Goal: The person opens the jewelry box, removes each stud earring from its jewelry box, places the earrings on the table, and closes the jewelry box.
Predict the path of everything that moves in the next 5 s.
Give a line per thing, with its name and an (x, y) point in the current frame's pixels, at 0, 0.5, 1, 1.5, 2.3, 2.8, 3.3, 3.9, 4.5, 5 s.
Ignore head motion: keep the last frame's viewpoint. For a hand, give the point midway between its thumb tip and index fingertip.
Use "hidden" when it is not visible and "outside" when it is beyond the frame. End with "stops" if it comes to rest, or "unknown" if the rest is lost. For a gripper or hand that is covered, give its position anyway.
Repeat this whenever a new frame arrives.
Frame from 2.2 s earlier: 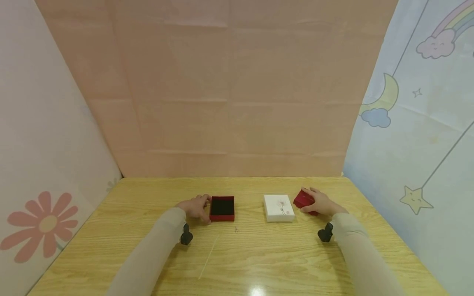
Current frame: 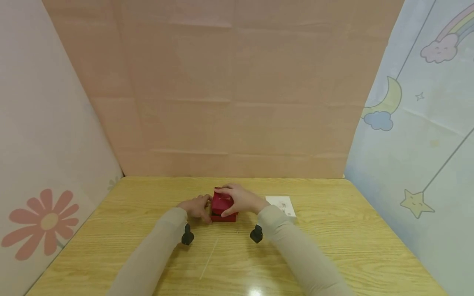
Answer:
left hand: (215, 216) (215, 216) (215, 216) (215, 216) (215, 216) (212, 216) (215, 198) (263, 199) (269, 210) (270, 216)
right hand: (220, 204) (219, 209) (218, 211) (219, 213) (218, 213) (219, 208) (250, 193) (279, 196) (280, 209) (280, 210)

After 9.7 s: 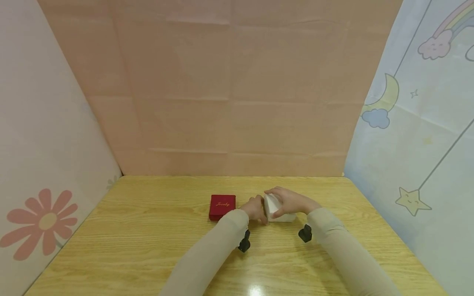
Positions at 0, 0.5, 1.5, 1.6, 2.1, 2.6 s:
white jewelry box lid: (277, 206) (278, 204) (298, 193) (300, 193) (308, 201) (312, 207)
right hand: (272, 206) (273, 204) (294, 190) (296, 190) (303, 196) (306, 204)

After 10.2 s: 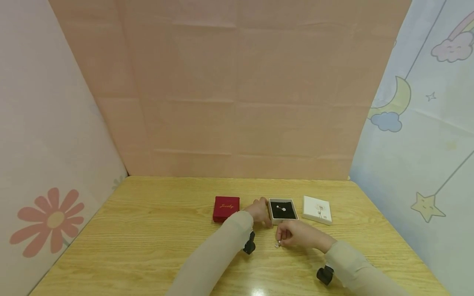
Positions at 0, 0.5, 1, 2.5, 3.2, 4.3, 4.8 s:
pearl stud earring: (281, 208) (281, 208) (281, 208) (279, 207) (282, 204) (290, 225) (287, 238)
right hand: (285, 245) (283, 242) (275, 197) (281, 211) (285, 204) (293, 228) (290, 241)

